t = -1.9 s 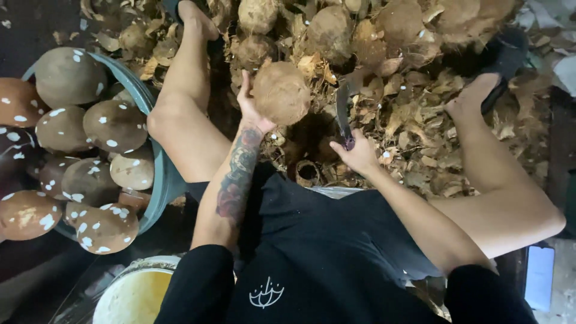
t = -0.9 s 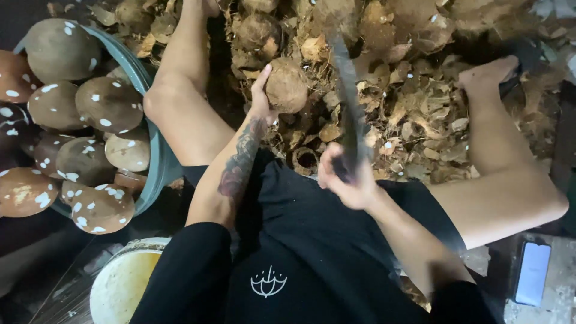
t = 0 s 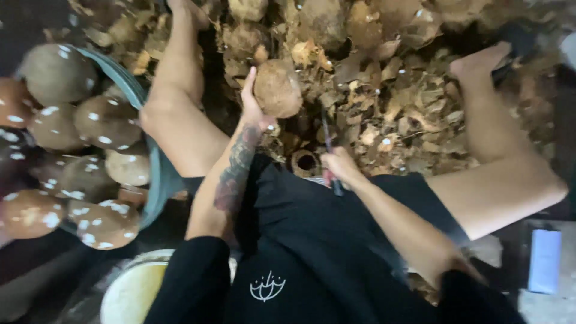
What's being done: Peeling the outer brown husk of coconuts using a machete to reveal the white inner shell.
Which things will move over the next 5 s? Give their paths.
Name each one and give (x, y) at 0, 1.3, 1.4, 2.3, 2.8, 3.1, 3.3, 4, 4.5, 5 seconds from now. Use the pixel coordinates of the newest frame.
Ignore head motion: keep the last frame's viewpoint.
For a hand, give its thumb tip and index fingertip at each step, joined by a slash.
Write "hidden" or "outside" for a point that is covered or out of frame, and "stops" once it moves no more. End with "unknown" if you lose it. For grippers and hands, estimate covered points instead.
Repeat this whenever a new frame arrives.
light brown coconut: (278, 88) (278, 88) (278, 80) (271, 83) (277, 84) (275, 85) (276, 92) (270, 87) stops
curved machete: (327, 137) (334, 113) (357, 94) (318, 119) (324, 118) (375, 90) (444, 221) (314, 119) (381, 202) (462, 213)
left hand: (248, 66)/(272, 65) (240, 57)/(274, 53) (243, 60)/(274, 57) (247, 66)/(267, 61) (259, 65)/(271, 67) (255, 70)/(267, 70) (260, 69)/(271, 72) (246, 68)/(264, 66) (243, 68)/(267, 67) (240, 63)/(261, 64)
right hand: (319, 159)/(321, 169) (335, 154)/(336, 158) (342, 145)/(344, 137) (325, 152)/(330, 157) (332, 150)/(329, 150) (341, 142)/(346, 154) (337, 149)/(340, 141) (322, 156)/(325, 160) (331, 158)/(335, 151) (332, 152)/(334, 154)

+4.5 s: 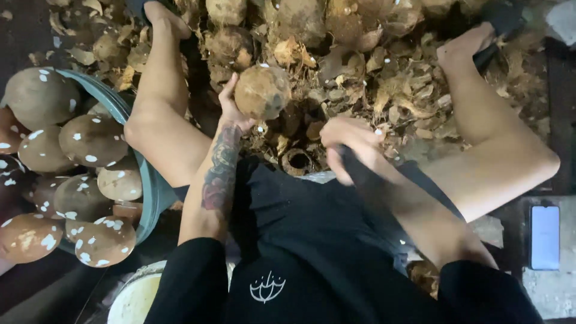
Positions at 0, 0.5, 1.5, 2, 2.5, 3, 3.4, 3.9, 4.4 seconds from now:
light brown coconut: (262, 92) (258, 92) (256, 87) (255, 82) (252, 85) (264, 93) (268, 84) (265, 91) (266, 89)
curved machete: (378, 198) (457, 202) (337, 95) (310, 98) (302, 116) (293, 109) (287, 114) (302, 116) (345, 166)
left hand: (233, 76)/(257, 74) (230, 72)/(251, 71) (221, 73)/(250, 70) (223, 85)/(245, 81) (223, 78)/(241, 73) (257, 81)/(254, 69) (255, 89)/(256, 55) (242, 74)/(259, 72) (246, 72)/(260, 73)
right hand: (325, 158)/(329, 151) (325, 151)/(326, 153) (324, 156)/(341, 145) (320, 151)/(324, 156) (317, 158)/(320, 161) (309, 154)/(315, 166) (289, 167)/(295, 173) (313, 156)/(321, 159) (302, 132)/(301, 134)

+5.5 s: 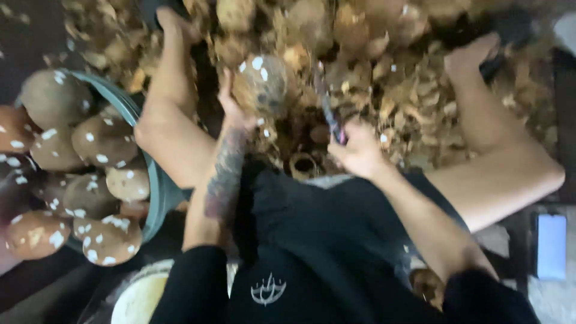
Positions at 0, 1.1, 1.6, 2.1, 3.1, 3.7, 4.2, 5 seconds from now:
light brown coconut: (264, 86) (272, 95) (258, 86) (265, 92) (269, 94) (263, 92) stops
curved machete: (325, 99) (316, 125) (319, 118) (307, 124) (420, 212) (353, 182) (460, 141) (474, 167)
left hand: (230, 73)/(255, 71) (246, 85)/(261, 79) (222, 78)/(248, 66) (244, 73)/(263, 73) (245, 75)/(262, 76) (233, 72)/(254, 72) (245, 72)/(260, 73) (237, 77)/(257, 75)
right hand: (334, 152)/(337, 154) (315, 174)/(318, 175) (326, 162)/(330, 169) (314, 158)/(317, 164) (327, 151)/(328, 144) (318, 165)/(322, 155) (334, 148)/(335, 148) (327, 170)/(326, 161)

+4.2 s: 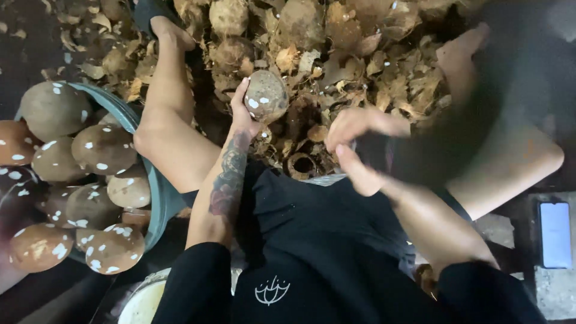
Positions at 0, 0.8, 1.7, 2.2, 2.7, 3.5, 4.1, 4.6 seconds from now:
light brown coconut: (265, 96) (264, 94) (254, 96) (244, 96) (258, 93) (268, 90) (269, 100) (271, 103)
curved machete: (459, 135) (474, 159) (315, 106) (322, 128) (310, 135) (312, 130) (317, 130) (508, 136)
left hand: (244, 78)/(258, 78) (236, 83)/(256, 80) (223, 76)/(245, 71) (234, 97)/(235, 79) (226, 76)/(244, 72) (246, 80)/(252, 70) (243, 83)/(257, 82) (254, 89)/(264, 85)
right hand: (334, 148)/(335, 147) (327, 169)/(326, 160) (323, 153)/(331, 167) (330, 169)/(330, 170) (314, 168)/(318, 174) (312, 162)/(316, 169) (322, 165)/(328, 178) (359, 151)/(376, 142)

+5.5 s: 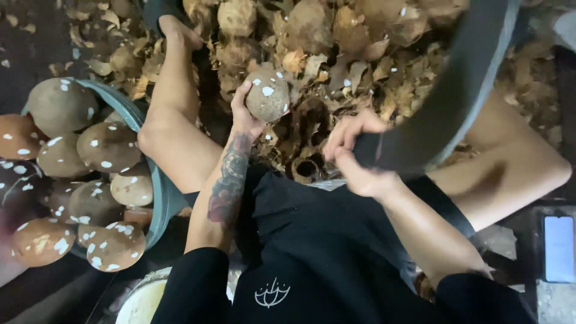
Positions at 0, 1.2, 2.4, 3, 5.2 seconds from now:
light brown coconut: (267, 95) (267, 93) (268, 95) (271, 95) outside
curved machete: (450, 99) (300, 146) (318, 105) (315, 95) hidden
left hand: (245, 70)/(262, 68) (237, 71)/(259, 71) (238, 76)/(258, 73) (242, 75)/(261, 72) (10, 205)/(12, 208)
right hand: (334, 147)/(346, 151) (308, 159)/(314, 150) (319, 149)/(324, 149) (320, 134)/(328, 123) (123, 160)/(72, 147)

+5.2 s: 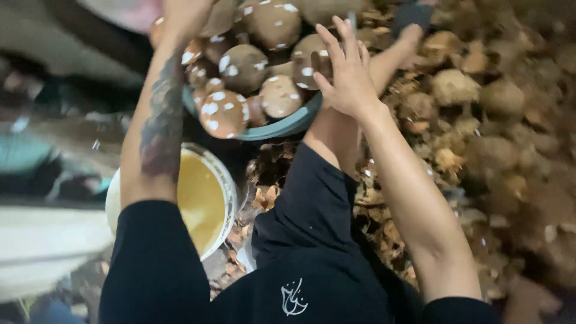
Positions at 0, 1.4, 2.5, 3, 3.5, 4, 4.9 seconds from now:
light brown coconut: (214, 14) hidden (296, 57) stops
curved machete: hidden (412, 194) (427, 203) (417, 203) (488, 207) (514, 246) (414, 203)
dark brown coconut: (418, 108) (419, 101) (419, 149) (410, 152) (437, 178) (414, 159) (407, 156)
left hand: outside (442, 110)/(420, 86) (433, 129)/(434, 136) (427, 130)/(426, 138) (455, 162)/(452, 157) (438, 136)/(433, 148) (428, 133)/(419, 142)
right hand: (318, 75)/(319, 29) (407, 228)/(403, 229) (399, 222)/(398, 225) (394, 218)/(392, 220) (466, 209)/(454, 200) (452, 247)/(460, 256) (393, 235)/(392, 240)

